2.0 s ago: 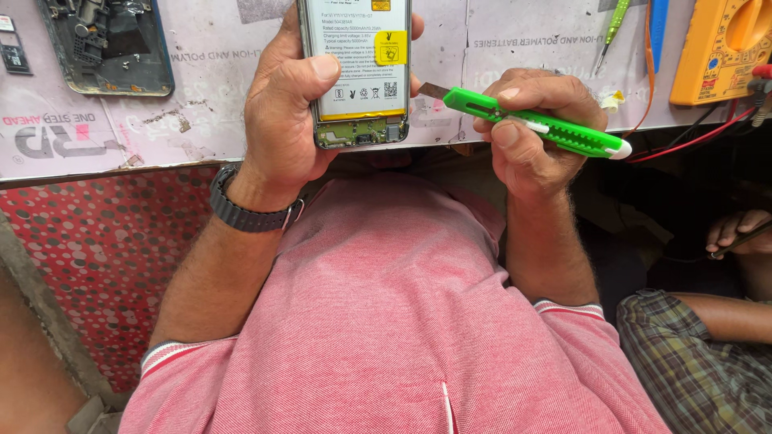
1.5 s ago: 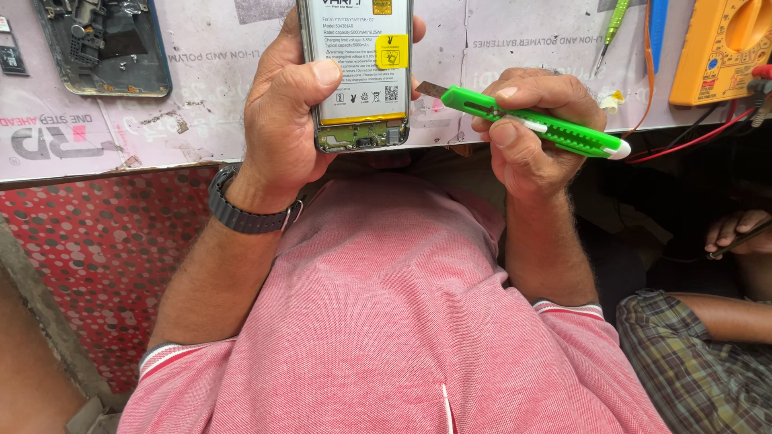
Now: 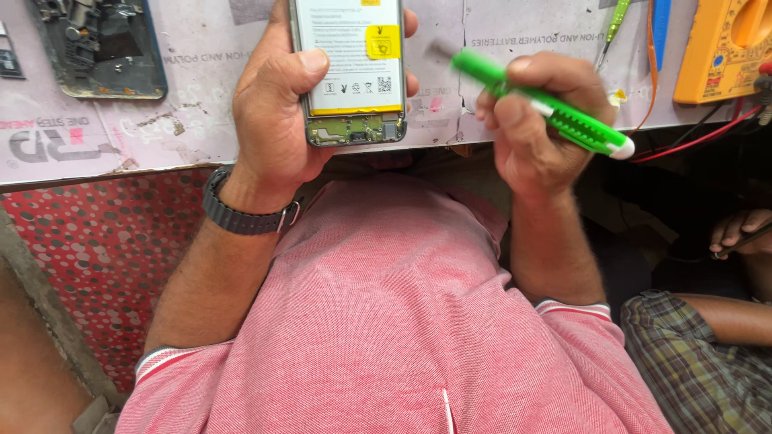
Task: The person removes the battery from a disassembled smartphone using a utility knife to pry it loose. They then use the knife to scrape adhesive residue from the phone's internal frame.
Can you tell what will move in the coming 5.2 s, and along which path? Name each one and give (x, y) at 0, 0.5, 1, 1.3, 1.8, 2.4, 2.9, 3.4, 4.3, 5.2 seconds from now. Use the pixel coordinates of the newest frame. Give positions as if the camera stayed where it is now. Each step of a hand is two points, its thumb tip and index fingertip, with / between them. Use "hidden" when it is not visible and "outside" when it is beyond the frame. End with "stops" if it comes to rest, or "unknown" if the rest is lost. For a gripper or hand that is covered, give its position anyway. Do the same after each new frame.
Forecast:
opened smartphone frame: (349, 53) (355, 61) (330, 26) (334, 30) (359, 96) (393, 134) (378, 159) (383, 147) (402, 96) (386, 12)
green utility knife: (538, 102) (519, 22) stops
silver battery with yellow tab: (350, 51) (356, 59) (348, 41) (359, 50) (385, 100) (406, 130) (390, 159) (385, 158) (404, 105) (398, 2)
left hand: (318, 60)/outside (322, 63)/outside (327, 88)/outside (297, 71)/(278, 21) (311, 136)/(262, 6) (279, 140)/(333, 106) (381, 172)/(409, 147) (366, 168)/(382, 146) (389, 121)/(408, 102) outside
right hand: (500, 101)/(521, 71) (463, 91)/(500, 34) (418, 127)/(438, 45) (448, 117)/(456, 37) (459, 141)/(450, 42) (491, 126)/(462, 43) (453, 141)/(432, 77) (420, 178)/(423, 135) (475, 94)/(485, 45) outside

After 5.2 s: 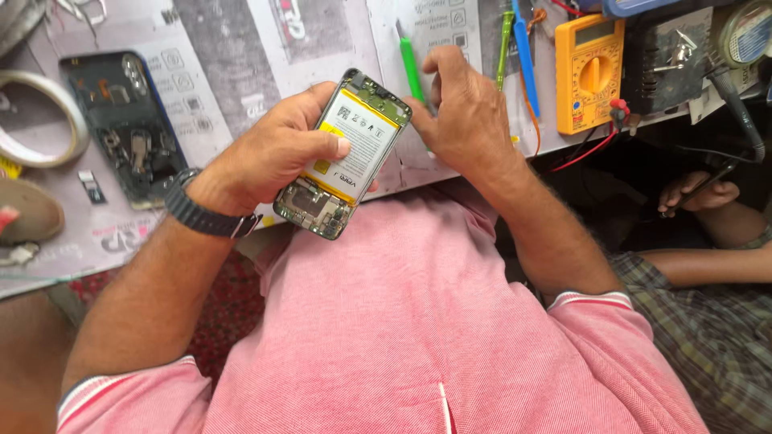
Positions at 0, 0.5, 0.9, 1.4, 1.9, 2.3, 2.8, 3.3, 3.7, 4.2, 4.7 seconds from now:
opened smartphone frame: (344, 154) (340, 189) (341, 182) (339, 185) (338, 190) (339, 188) (340, 194) (354, 162) (357, 153) stops
green utility knife: (411, 70) (446, 106) (449, 82) (479, 41) stops
silver battery with yellow tab: (352, 145) (353, 180) (355, 173) (354, 179) (351, 185) (353, 182) (354, 190) (356, 160) (357, 153) stops
left hand: (351, 148)/(375, 112) (357, 169)/(373, 142) (357, 176)/(377, 149) (355, 179)/(376, 158) (331, 180)/(383, 160) (323, 165)/(381, 156) (340, 182)/(390, 172) (350, 220)/(367, 116) (355, 194)/(368, 98) (347, 201)/(361, 94) (346, 192)/(365, 89)
right hand: (408, 101)/(429, 64) (441, 97)/(443, 84) (430, 123)/(442, 105) (427, 160)/(439, 136) (384, 205)/(365, 145) (401, 213)/(416, 138) (396, 220)/(411, 100) (380, 207)/(432, 88) (374, 193)/(426, 109) (370, 199)/(432, 96) (369, 199)/(433, 106)

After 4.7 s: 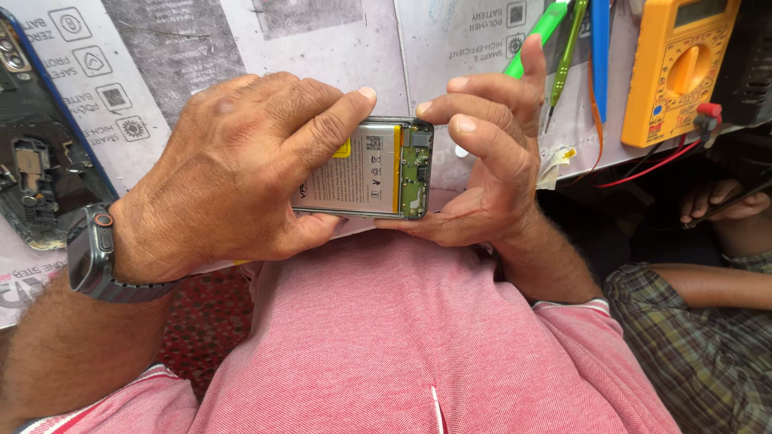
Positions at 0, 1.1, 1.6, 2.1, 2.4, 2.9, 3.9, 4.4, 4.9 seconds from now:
opened smartphone frame: (356, 169) (359, 155) (363, 151) (362, 148) (364, 148) (359, 152) (353, 164) stops
silver battery with yellow tab: (353, 168) (354, 156) (359, 151) (359, 148) (360, 149) (356, 152) (350, 164) stops
left hand: (341, 209)/(370, 92) (318, 187)/(358, 86) (319, 184)/(355, 83) (323, 180)/(356, 83) (318, 183)/(355, 85) (315, 186)/(353, 84) (324, 213)/(349, 89) stops
right hand: (367, 214)/(458, 123) (406, 164)/(420, 140) (403, 149)/(413, 146) (405, 144)/(413, 145) (408, 147)/(412, 143) (413, 146)/(420, 143) (431, 163)/(433, 127) (377, 213)/(429, 108) (379, 210)/(428, 108)

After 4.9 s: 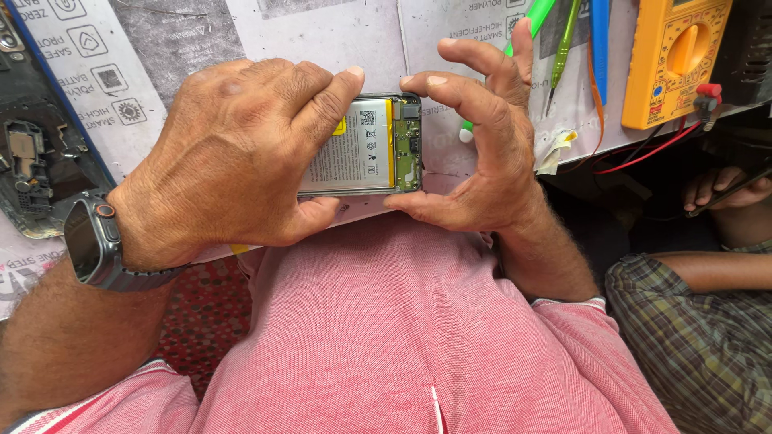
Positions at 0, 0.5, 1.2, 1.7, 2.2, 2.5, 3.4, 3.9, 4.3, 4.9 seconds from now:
right hand: (382, 194)/(434, 87) (384, 191)/(443, 78) (386, 186)/(451, 74) stops

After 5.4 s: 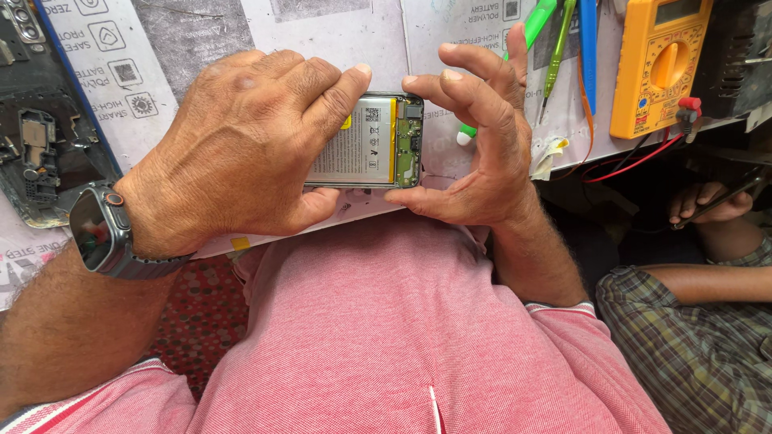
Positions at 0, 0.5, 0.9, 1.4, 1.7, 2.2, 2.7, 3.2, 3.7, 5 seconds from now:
opened smartphone frame: (358, 142) (363, 132) (336, 120) (325, 106) (315, 93) (319, 92) (316, 89) (328, 89) stops
silver battery with yellow tab: (353, 142) (358, 132) (341, 123) (338, 113) (327, 105) (333, 103) (334, 97) (347, 96) (355, 92) (346, 96)
left hand: (330, 185)/(358, 71) (323, 176)/(367, 62) (297, 175)/(299, 47) (323, 153)/(232, 44) (346, 152)/(210, 48) (349, 156)/(217, 39) (361, 145)/(292, 31) (366, 140)/(309, 27) (371, 137)/(311, 26) (386, 155)/(287, 15)
right hand: (384, 192)/(445, 83) (381, 182)/(449, 88) (372, 176)/(421, 97) (368, 122)/(377, 64) (359, 95)/(357, 55) (365, 81)/(356, 44) (351, 82)/(368, 72) (367, 58)/(381, 48) (377, 44)/(396, 45) (359, 62)/(377, 58)

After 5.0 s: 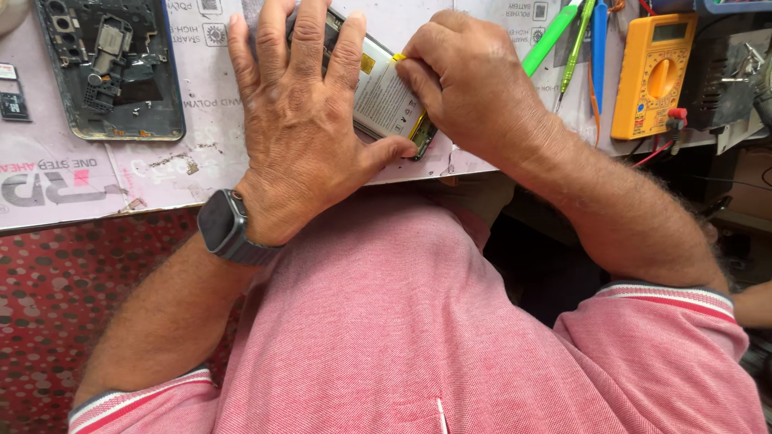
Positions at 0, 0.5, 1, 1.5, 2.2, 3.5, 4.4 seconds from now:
opened smartphone frame: (372, 84) (372, 85) (377, 92) (374, 90) (375, 102) (389, 118) (367, 115)
silver battery with yellow tab: (385, 94) (385, 95) (385, 99) (384, 98) (383, 111) (364, 137) (345, 154)
left hand: (413, 146)/(354, 18) (409, 150)/(352, 16) (407, 153)/(353, 15) (409, 155)/(346, 10) (404, 170)/(347, 21) (326, 139)/(357, 89) (311, 119)/(320, 111)
right hand: (399, 66)/(414, 64) (400, 62)/(418, 68) (404, 64)/(416, 65) (403, 67)/(414, 67) (408, 94)/(393, 78) (428, 97)/(401, 88) (418, 117)/(409, 90)

